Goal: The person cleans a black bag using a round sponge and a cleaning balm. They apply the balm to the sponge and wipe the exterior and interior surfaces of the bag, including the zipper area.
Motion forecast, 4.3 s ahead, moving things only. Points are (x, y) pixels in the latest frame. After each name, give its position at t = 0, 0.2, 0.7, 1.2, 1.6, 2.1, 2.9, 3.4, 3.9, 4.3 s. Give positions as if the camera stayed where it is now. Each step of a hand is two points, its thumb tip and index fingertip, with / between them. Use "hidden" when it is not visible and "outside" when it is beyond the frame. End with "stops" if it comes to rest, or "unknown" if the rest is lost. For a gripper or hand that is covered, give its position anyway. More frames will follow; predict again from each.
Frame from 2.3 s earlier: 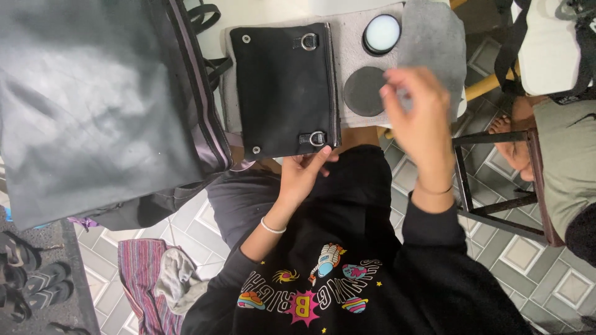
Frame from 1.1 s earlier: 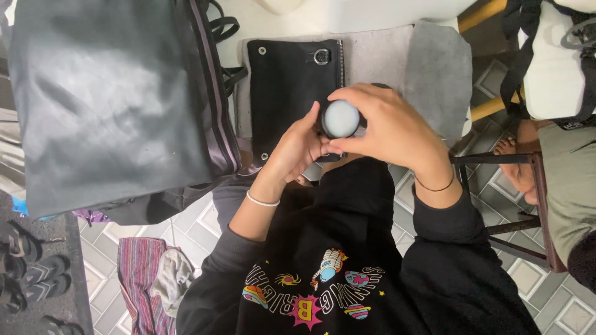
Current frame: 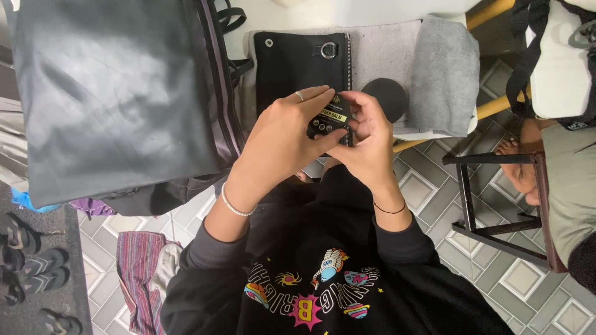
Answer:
round black leather balm jar with lid: (331, 116) (329, 115) (325, 123) (334, 146) (333, 114) stops
left hand: (338, 136)/(333, 95) (336, 132)/(328, 95) (330, 147)/(333, 107) (332, 171)/(362, 129) (344, 136)/(337, 105) (349, 125)/(311, 120) (355, 129)/(309, 129) (353, 117)/(305, 131) (356, 118)/(295, 124) (350, 123)/(307, 129)
right hand: (316, 137)/(344, 91) (317, 135)/(343, 93) (322, 144)/(346, 105) (357, 118)/(346, 101) (358, 110)/(335, 93) (342, 120)/(333, 94) (348, 136)/(338, 96) (332, 147)/(352, 102) (329, 143)/(350, 100) (333, 143)/(347, 98)

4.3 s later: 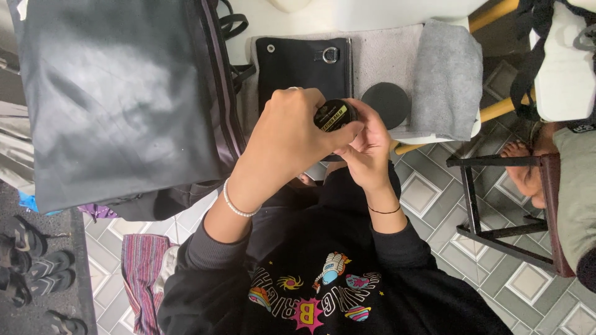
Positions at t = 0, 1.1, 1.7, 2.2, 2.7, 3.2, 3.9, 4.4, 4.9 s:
round black leather balm jar with lid: (334, 118) (360, 123) (360, 131) (359, 131) (342, 124) (338, 99) (361, 91) (398, 43) (397, 42)
left hand: (352, 128)/(309, 133) (365, 155)/(371, 99) (362, 161)/(368, 110) (362, 170)/(363, 111) (368, 153)/(347, 103) (372, 123)/(336, 71) (359, 120)/(347, 82) (339, 103)/(336, 110) (337, 93)/(336, 97)
right hand: (335, 146)/(349, 101) (388, 116)/(343, 152) (381, 111)/(340, 127) (386, 105)/(343, 109) (408, 115)/(345, 68) (398, 146)/(363, 74) (345, 109)/(366, 65) (382, 61)/(411, 18) (368, 59)/(374, 75)

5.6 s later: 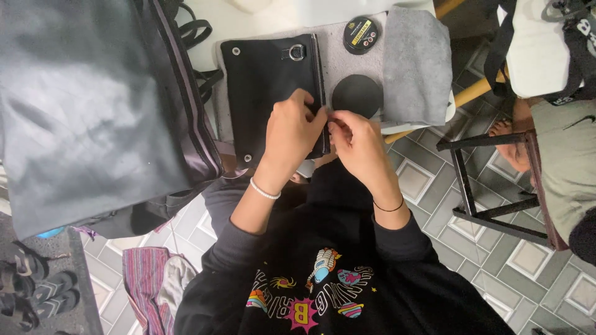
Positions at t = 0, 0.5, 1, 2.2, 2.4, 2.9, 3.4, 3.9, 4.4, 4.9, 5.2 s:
black zippered leather pouch: (274, 98) (273, 92) (297, 90) (305, 90) (300, 90) (330, 86) (318, 80) (307, 70) (308, 76) (325, 60) (331, 77)
left hand: (320, 113)/(310, 105) (306, 102)/(309, 97) (280, 99)/(288, 96) (284, 101)/(292, 100) (275, 97)/(281, 98) (326, 118)/(331, 105) (297, 125)/(299, 80) (296, 116)/(293, 71) (299, 120)/(300, 87) (279, 110)/(271, 73) (295, 118)/(278, 79)
right hand: (331, 126)/(325, 118) (325, 121)/(329, 111) (299, 125)/(303, 99) (312, 106)/(295, 88) (311, 98)/(300, 92) (352, 80)/(322, 95) (331, 88)/(321, 104) (314, 102)/(313, 87) (315, 101)/(311, 92) (299, 93)/(331, 71) (300, 101)/(304, 81)

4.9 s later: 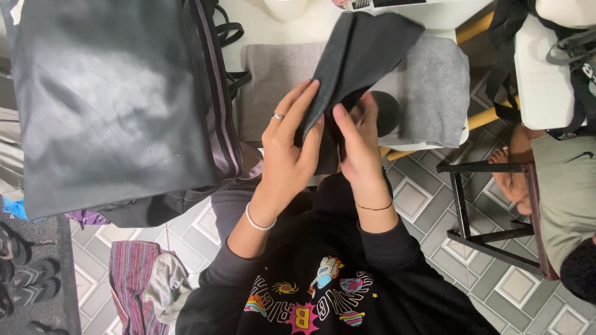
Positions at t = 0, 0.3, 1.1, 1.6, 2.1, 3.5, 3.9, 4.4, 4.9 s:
black zippered leather pouch: (352, 74) (356, 92) (311, 92) (274, 91) (278, 95) (254, 94) stops
left hand: (316, 117)/(315, 81) (330, 126)/(319, 87) (265, 90)/(265, 93) (237, 97)/(245, 109) (250, 83)/(260, 93) (233, 109)/(232, 96) (231, 111)/(230, 98) (236, 111)/(240, 95) (232, 111)/(232, 98)
right hand: (332, 103)/(359, 85) (334, 110)/(337, 92) (334, 93)/(345, 83) (297, 110)/(330, 70) (305, 99)/(312, 76) (354, 83)/(352, 90) (357, 75)/(352, 80) (344, 64)/(343, 70) (336, 57)/(337, 61)

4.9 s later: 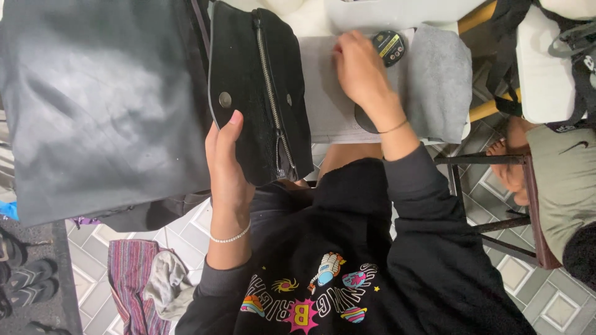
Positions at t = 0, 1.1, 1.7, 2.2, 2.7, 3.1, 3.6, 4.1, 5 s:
black zippered leather pouch: (261, 95) (270, 93) (275, 96) stops
left hand: (237, 116)/(234, 100) (251, 117)/(245, 99) (258, 118)/(253, 101) (257, 119)/(253, 101) (259, 118)/(258, 97) (260, 119)/(257, 99) (259, 119)/(257, 97) (260, 120)/(255, 99) (256, 110)/(260, 96)
right hand: (339, 52)/(340, 57) (414, 56)/(406, 62) (392, 68)/(389, 80) (403, 71)/(397, 76) (402, 68)/(394, 73) (395, 68)/(388, 76) (395, 69)/(387, 73) (377, 71)/(373, 76) (320, 163)/(323, 172)

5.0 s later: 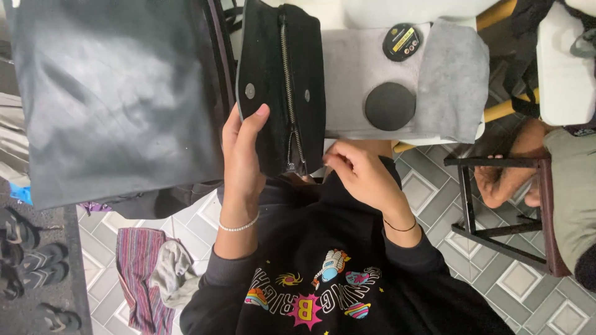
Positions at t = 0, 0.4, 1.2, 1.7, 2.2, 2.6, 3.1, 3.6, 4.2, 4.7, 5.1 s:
black zippered leather pouch: (282, 88) (283, 89) (310, 90) (314, 93) (322, 89) (325, 102) (323, 100) (325, 116) (322, 149) (322, 165) (316, 165)
left hand: (263, 100)/(268, 86) (268, 101)/(272, 86) (289, 119)/(286, 85) (290, 141)/(282, 116) (288, 133)/(288, 101) (294, 119)/(297, 109) (296, 114)/(298, 111) (290, 124)/(289, 114) (299, 178)/(295, 164) (314, 186)/(312, 184) (316, 185)/(318, 180)
right hand: (327, 158)/(329, 166) (321, 165)/(314, 160) (303, 138)/(296, 135) (296, 134)/(301, 136) (303, 126)/(307, 130) (313, 115)/(305, 122) (306, 123)/(312, 125) (310, 154)/(305, 138) (310, 172)/(311, 165) (323, 180)/(319, 177) (328, 173)/(323, 168)

